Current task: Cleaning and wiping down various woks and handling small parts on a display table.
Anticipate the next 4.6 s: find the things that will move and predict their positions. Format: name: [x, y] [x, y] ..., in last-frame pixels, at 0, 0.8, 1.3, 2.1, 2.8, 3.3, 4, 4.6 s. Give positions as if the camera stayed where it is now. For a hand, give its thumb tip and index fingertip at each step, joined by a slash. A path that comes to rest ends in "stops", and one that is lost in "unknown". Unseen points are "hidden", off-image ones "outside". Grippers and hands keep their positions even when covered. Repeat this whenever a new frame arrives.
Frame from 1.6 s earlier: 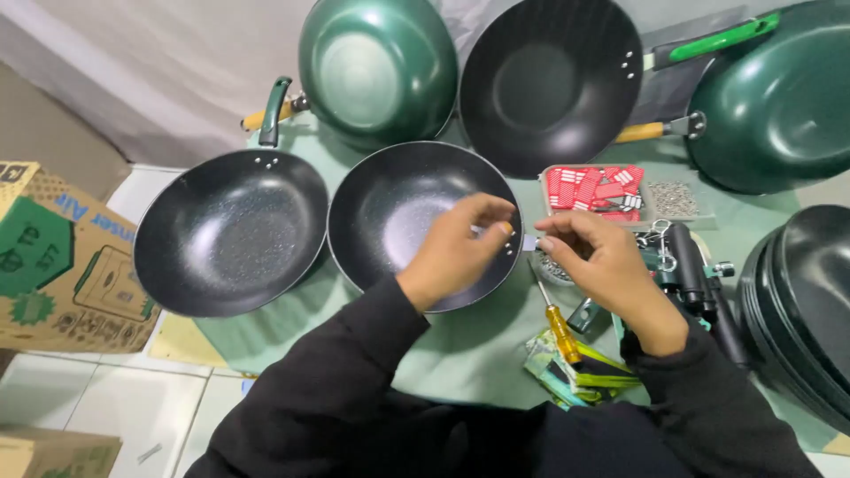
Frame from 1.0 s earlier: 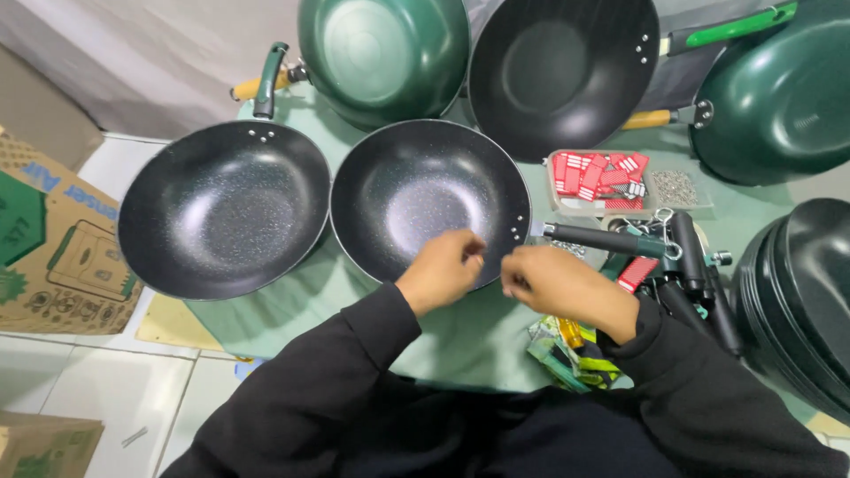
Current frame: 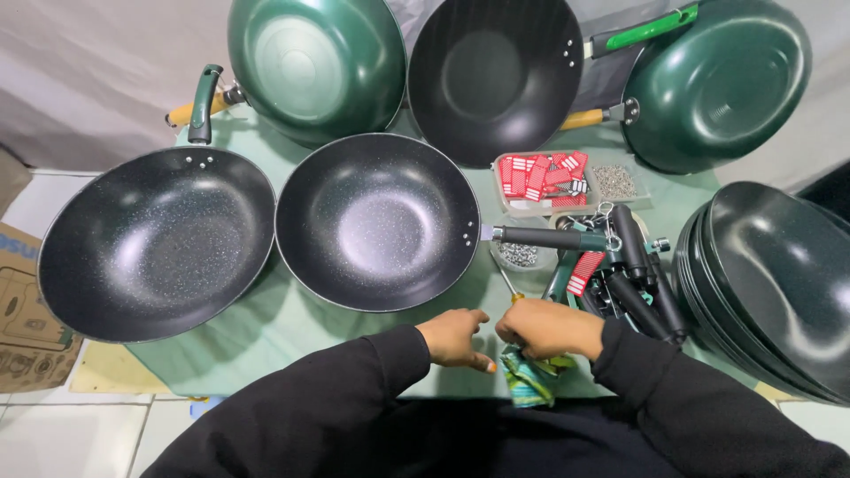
black speckled wok with long dark handle and red tag: [377, 222] [381, 224] [393, 237] stops
green and yellow patterned cloth: [531, 374] [417, 217] [448, 238] [395, 266] [379, 190] [378, 285] [380, 186] [410, 288]
yellow-handled screwdriver: [515, 296] [527, 313] stops
left hand: [493, 366]/[484, 320] [416, 251]/[399, 216] [442, 272]/[447, 251] [416, 283]/[399, 268] [393, 207]/[385, 201] [408, 272]/[403, 273] [393, 199]/[382, 196] [417, 267]/[411, 275]
right hand: [526, 350]/[526, 343] [515, 247]/[512, 225] [533, 242]/[516, 222] stops

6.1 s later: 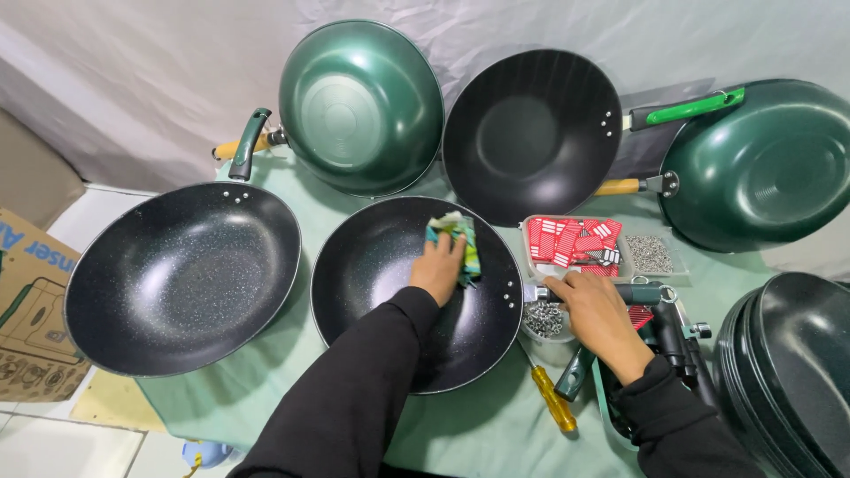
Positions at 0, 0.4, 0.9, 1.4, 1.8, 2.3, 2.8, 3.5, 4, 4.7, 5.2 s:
green and yellow patterned cloth: [456, 243] [395, 253] [470, 333] [425, 268] [427, 353] [449, 257] [418, 340] [440, 261] [430, 338] [410, 234] [409, 333]
left hand: [452, 258]/[460, 238] [398, 261]/[391, 262] [464, 330]/[453, 331] [425, 264]/[425, 261] [432, 320]/[427, 322] [446, 261]/[448, 261] [423, 303]/[415, 307] [437, 263]/[435, 262] [430, 308]/[427, 310] [429, 235]/[433, 220] [414, 295]/[414, 296]

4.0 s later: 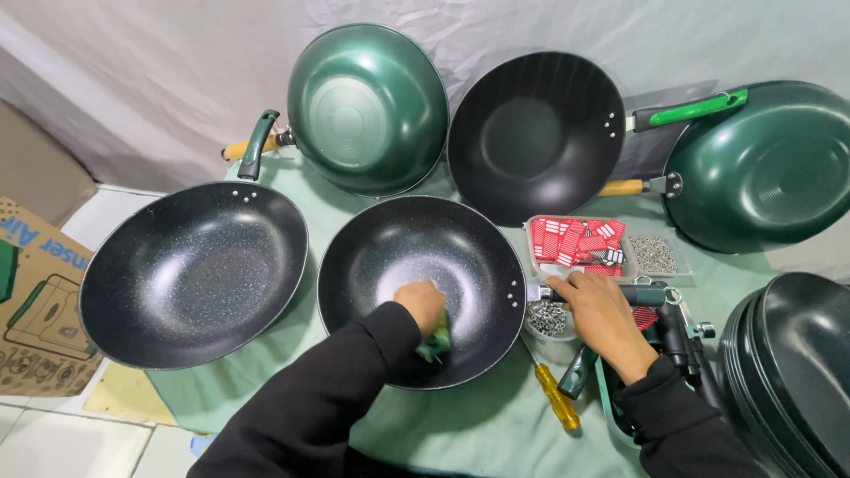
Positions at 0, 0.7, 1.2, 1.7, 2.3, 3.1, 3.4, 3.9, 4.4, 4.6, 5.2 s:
green and yellow patterned cloth: [434, 339] [415, 235] [413, 333] [455, 278] [478, 329] [433, 229] [391, 225] [347, 263] [380, 345] [436, 366] [430, 278]
left hand: [434, 308]/[431, 310] [434, 236]/[437, 221] [419, 296]/[419, 297] [452, 292]/[456, 281] [471, 336]/[479, 306] [473, 209]/[471, 209] [405, 199]/[402, 202] [356, 240]/[351, 213] [378, 303]/[368, 301] [452, 363]/[429, 350] [436, 287]/[439, 269]

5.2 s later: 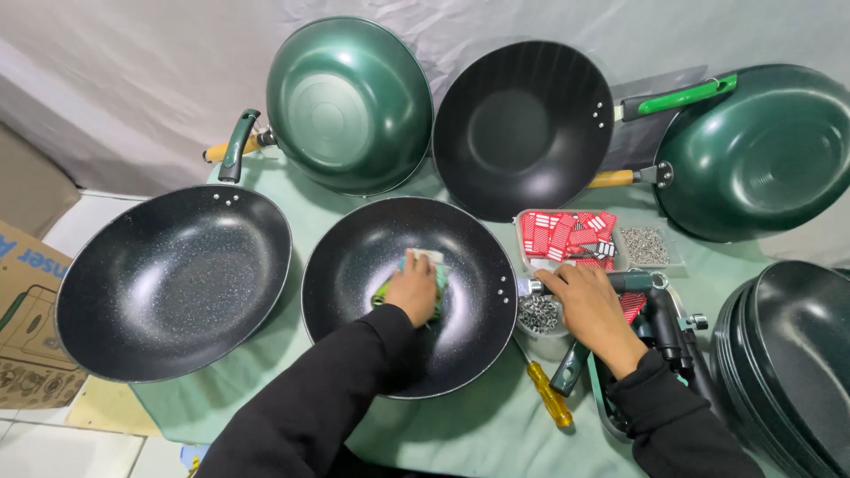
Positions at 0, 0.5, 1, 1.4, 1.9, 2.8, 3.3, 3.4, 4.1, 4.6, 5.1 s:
green and yellow patterned cloth: [420, 278] [415, 342] [451, 287] [383, 282] [446, 299] [475, 311] [478, 217] [449, 204] [348, 220] [342, 316] [440, 329]
left hand: [426, 287]/[429, 267] [412, 347]/[418, 313] [451, 306]/[453, 283] [389, 273]/[384, 277] [447, 326]/[457, 301] [469, 326]/[475, 303] [496, 238]/[497, 235] [473, 220]/[471, 218] [348, 227]/[345, 208] [347, 327]/[341, 317] [438, 354]/[452, 323]
right hand: [554, 298]/[540, 276] [552, 298]/[539, 277] [555, 297]/[540, 276] [554, 295]/[539, 277] [554, 296]/[539, 275] [553, 295]/[538, 274] [551, 293]/[539, 272] [551, 293]/[539, 272] [548, 292]/[537, 272] [548, 291]/[539, 273] [574, 295]/[537, 268]

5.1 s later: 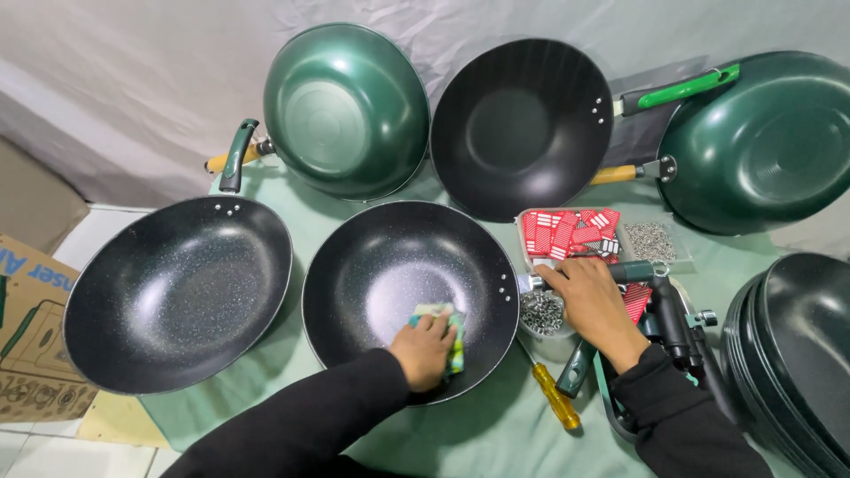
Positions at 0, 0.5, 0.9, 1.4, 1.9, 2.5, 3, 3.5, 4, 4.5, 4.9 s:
green and yellow patterned cloth: [444, 332] [403, 277] [429, 351] [504, 335] [514, 251] [513, 260] [505, 258] [507, 256] [547, 260] [651, 224] [603, 262]
left hand: [442, 358]/[455, 325] [404, 286]/[400, 272] [418, 342]/[416, 333] [488, 341]/[502, 316] [505, 265]/[511, 240] [527, 297]/[522, 271] [517, 280]/[516, 272] [510, 280]/[508, 264] [561, 295]/[571, 273] [683, 249]/[690, 240] [592, 277]/[618, 245]
right hand: [578, 294]/[539, 267] [553, 292]/[542, 272] [589, 294]/[578, 270] [622, 278]/[614, 239] [622, 238]/[606, 199] [620, 222]/[618, 219] [629, 228]/[633, 229] [646, 239]/[647, 243] [666, 240]/[661, 245] [733, 240]/[676, 236] [730, 242]/[664, 246]

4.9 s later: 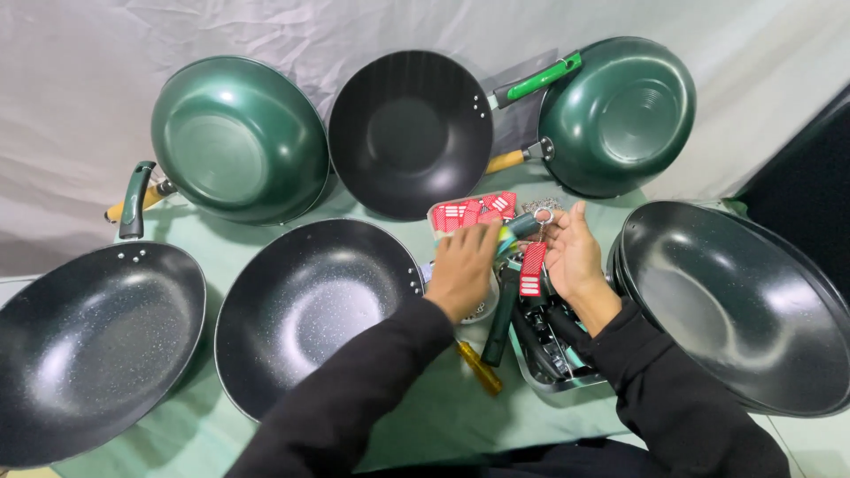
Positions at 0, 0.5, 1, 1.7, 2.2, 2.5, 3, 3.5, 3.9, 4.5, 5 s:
black speckled wok with long dark handle and red tag: [323, 323] [321, 323] [320, 327] [323, 322] [322, 325] [322, 322] [324, 321] [323, 324] [323, 323] [324, 323] [316, 298]
green and yellow patterned cloth: [489, 239] [463, 246] [502, 220] [458, 254] [511, 225] [457, 258] [480, 248] [476, 242] [429, 272] [410, 376] [370, 324]
left hand: [482, 255]/[498, 222] [470, 260]/[479, 232] [524, 245]/[538, 214] [461, 269]/[477, 246] [525, 232]/[540, 215] [451, 268]/[459, 243] [479, 256]/[487, 235] [483, 258]/[490, 232] [437, 290]/[442, 257] [381, 396]/[390, 381] [325, 348]/[354, 315]
right hand: [585, 204]/[540, 217] [579, 205]/[539, 217] [579, 207]/[543, 215] [582, 207]/[543, 218] [580, 207]/[549, 217] [551, 217]/[544, 221] [550, 214]/[547, 217] [556, 219]/[550, 221] [554, 220]/[549, 220] [540, 220]/[542, 224] [540, 196]/[540, 177]

